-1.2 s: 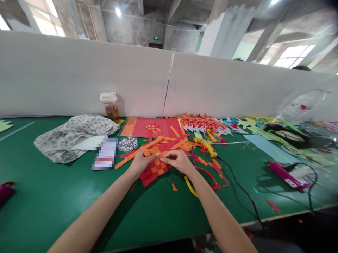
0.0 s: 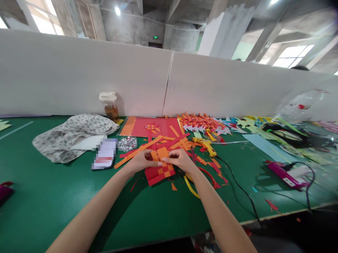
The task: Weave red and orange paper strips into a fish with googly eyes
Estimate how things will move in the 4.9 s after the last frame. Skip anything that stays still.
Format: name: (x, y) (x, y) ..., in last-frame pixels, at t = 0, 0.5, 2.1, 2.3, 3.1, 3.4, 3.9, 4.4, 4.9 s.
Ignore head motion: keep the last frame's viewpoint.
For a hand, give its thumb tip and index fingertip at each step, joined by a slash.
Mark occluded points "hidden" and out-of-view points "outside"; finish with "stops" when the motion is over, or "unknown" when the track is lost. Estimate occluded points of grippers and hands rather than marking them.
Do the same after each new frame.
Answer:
red and orange woven paper strips: (161, 167) (163, 174) (156, 164) (156, 162) (157, 164) (158, 158) (157, 154) stops
left hand: (162, 164)/(160, 158) (161, 173)/(160, 164) (161, 154)/(158, 154) (159, 151)/(156, 152) (161, 153)/(158, 153) (158, 151)/(154, 149) (153, 146)/(149, 144) (154, 146)/(150, 145) (155, 147)/(152, 147)
right hand: (162, 160)/(175, 163) (160, 166)/(164, 166) (161, 161)/(161, 154) (162, 157)/(162, 150) (163, 155)/(162, 155) (165, 151)/(165, 147) (165, 153)/(164, 140) (163, 155)/(162, 146) (164, 152)/(163, 146)

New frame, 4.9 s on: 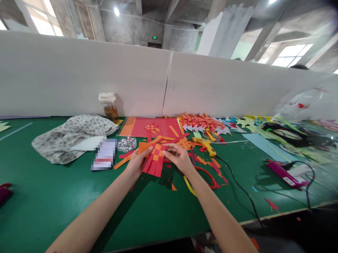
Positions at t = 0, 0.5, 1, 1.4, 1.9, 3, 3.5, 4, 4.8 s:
red and orange woven paper strips: (156, 155) (157, 159) (157, 160) (160, 170) (159, 168) (161, 167) (162, 165) (164, 164) (165, 165)
left hand: (154, 148)/(151, 147) (155, 149)/(152, 147) (157, 151)/(152, 149) (165, 163)/(160, 156) (161, 155)/(156, 156) (162, 157)/(155, 154) (159, 159)/(155, 151) (163, 165)/(160, 158) (160, 176)/(160, 160)
right hand: (163, 152)/(162, 146) (164, 151)/(165, 151) (166, 151)/(165, 147) (162, 157)/(162, 157) (162, 157)/(163, 157) unknown

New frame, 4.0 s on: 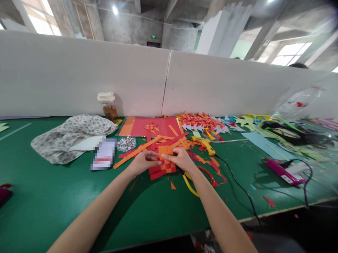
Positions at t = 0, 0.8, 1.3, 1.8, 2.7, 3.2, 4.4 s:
left hand: (162, 164)/(159, 158) (159, 176)/(159, 159) (158, 171)/(159, 157) (163, 169)/(162, 155) (163, 172)/(162, 165) stops

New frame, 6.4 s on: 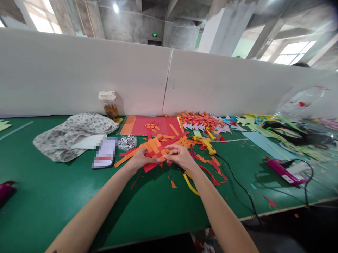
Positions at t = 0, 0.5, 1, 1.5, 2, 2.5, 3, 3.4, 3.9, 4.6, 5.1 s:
red and orange woven paper strips: (157, 153) (157, 154) (157, 154) (156, 153) (160, 160) (161, 165) (161, 163) (163, 163) (164, 161) (165, 164) (164, 165)
left hand: (161, 159)/(157, 151) (161, 162)/(159, 150) (161, 161)/(157, 150) (160, 159)/(157, 151) (163, 171)/(163, 154) (165, 175)/(168, 160) (163, 173)/(164, 158) (164, 169)/(165, 157) (160, 163)/(156, 160) (161, 164)/(159, 163) (160, 161)/(159, 161)
right hand: (164, 157)/(164, 149) (162, 157)/(164, 150) (165, 154)/(165, 149) (165, 155)/(163, 148) (162, 154)/(164, 147) (164, 153)/(166, 155) (163, 154)/(165, 153) (164, 157)/(161, 153) (165, 155)/(164, 153) (163, 158)/(167, 159) (163, 157)/(166, 158)

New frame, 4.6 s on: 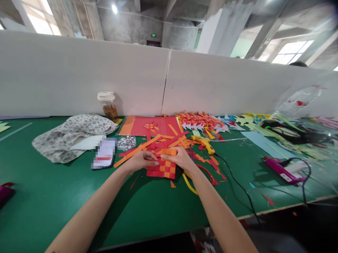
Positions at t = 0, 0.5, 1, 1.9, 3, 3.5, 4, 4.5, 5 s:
red and orange woven paper strips: (164, 164) (163, 165) (165, 156) (162, 156) (161, 157) (161, 156) (160, 153) stops
left hand: (160, 164)/(158, 163) (159, 161)/(158, 161) (160, 152)/(156, 148) (159, 151)/(159, 155) (160, 150)/(159, 150) (162, 154)/(161, 154) (157, 150)/(156, 149) stops
right hand: (161, 158)/(166, 159) (162, 157)/(165, 158) (167, 148)/(170, 149) (166, 146)/(166, 149) (163, 154)/(164, 149) (165, 150)/(167, 145) (165, 150)/(169, 141) (165, 149)/(170, 141) (167, 148)/(171, 140)

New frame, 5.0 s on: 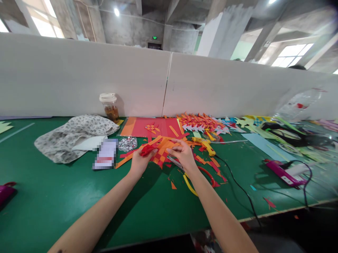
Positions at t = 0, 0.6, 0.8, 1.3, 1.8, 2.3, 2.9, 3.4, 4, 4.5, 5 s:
left hand: (157, 150)/(156, 149) (159, 152)/(158, 151) (159, 152)/(158, 150) (159, 152)/(158, 150) (158, 150)/(157, 150) (159, 151)/(157, 153) (158, 151)/(156, 155) (158, 149)/(155, 154) (167, 162)/(158, 155) (165, 161)/(160, 152) (162, 157)/(157, 148)

